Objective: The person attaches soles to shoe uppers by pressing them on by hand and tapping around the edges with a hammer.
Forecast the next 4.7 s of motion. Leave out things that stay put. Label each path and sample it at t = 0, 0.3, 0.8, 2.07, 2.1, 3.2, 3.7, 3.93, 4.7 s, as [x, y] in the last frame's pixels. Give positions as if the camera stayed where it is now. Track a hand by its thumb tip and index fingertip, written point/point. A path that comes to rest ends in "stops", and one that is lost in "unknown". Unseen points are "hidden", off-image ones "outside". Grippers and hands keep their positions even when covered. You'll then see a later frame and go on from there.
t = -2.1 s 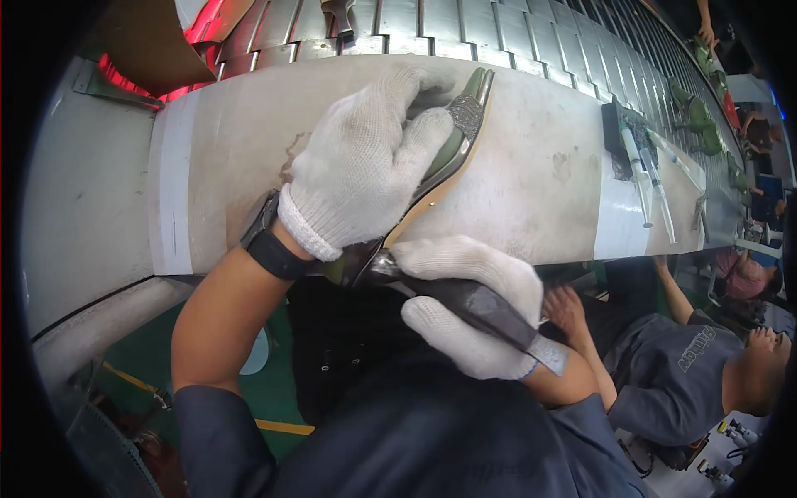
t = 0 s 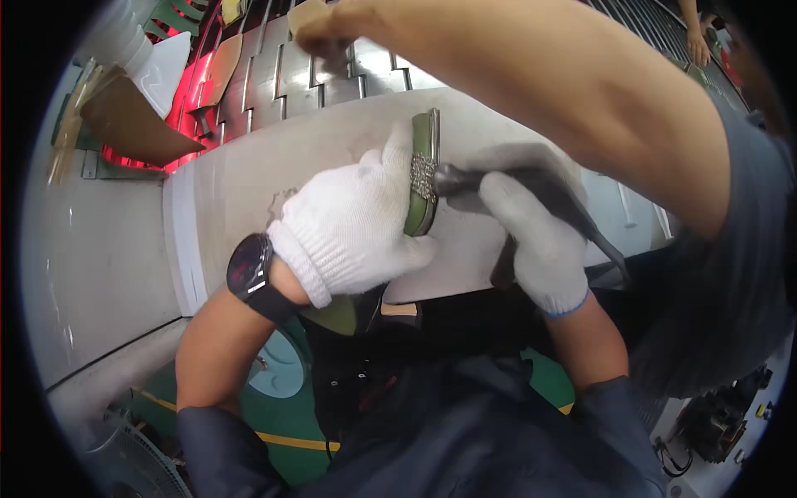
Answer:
silver high-heeled shoe on green last: [392, 230] [390, 264] [240, 223] [323, 249] [325, 249] [339, 241] [336, 242] [336, 242] [342, 240]
dark metal shoe hammer: [529, 193] [522, 216] [500, 184] [459, 343] [463, 340] [444, 287] [447, 269] [437, 224] [374, 144]
left hand: [414, 236]/[394, 121] [408, 279]/[389, 167] [312, 238]/[194, 90] [395, 295]/[338, 281] [401, 295]/[337, 278] [393, 290]/[380, 292] [399, 288]/[365, 298] [401, 283]/[364, 303] [397, 297]/[373, 302]
right hand: [482, 185]/[468, 166] [486, 199]/[466, 178] [463, 172]/[450, 167] [432, 351]/[426, 319] [433, 343]/[428, 312] [431, 308]/[413, 271] [422, 292]/[407, 255] [408, 253]/[387, 231] [343, 180]/[337, 162]

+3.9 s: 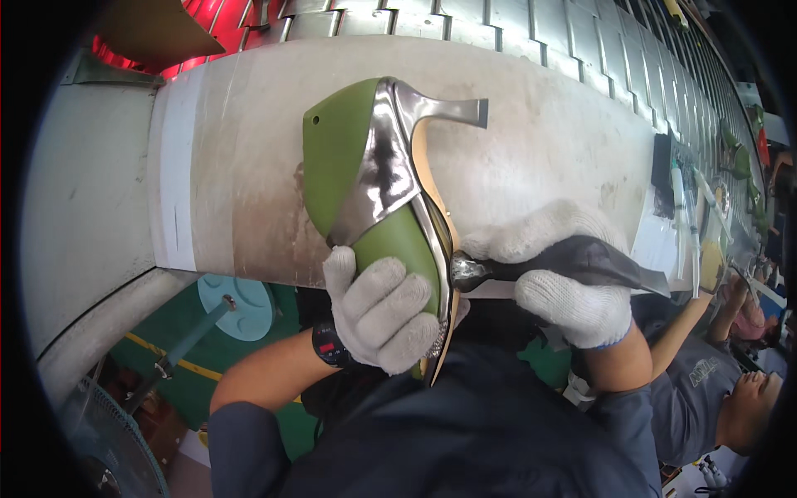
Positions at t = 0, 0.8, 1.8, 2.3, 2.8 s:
silver high-heeled shoe on green last: [392, 218] [397, 213] [377, 209] [375, 206] [318, 220]
dark metal shoe hammer: [563, 264] [532, 136] [541, 325] [571, 246] [528, 194]
left hand: [457, 283]/[428, 315] [453, 301]/[442, 318] [441, 285]/[420, 278] [454, 286]/[416, 278] [395, 308]/[276, 268]
right hand: [518, 285]/[491, 242] [465, 161]/[446, 123] [486, 332]/[477, 286] [506, 259]/[484, 217] [545, 209]/[551, 162]

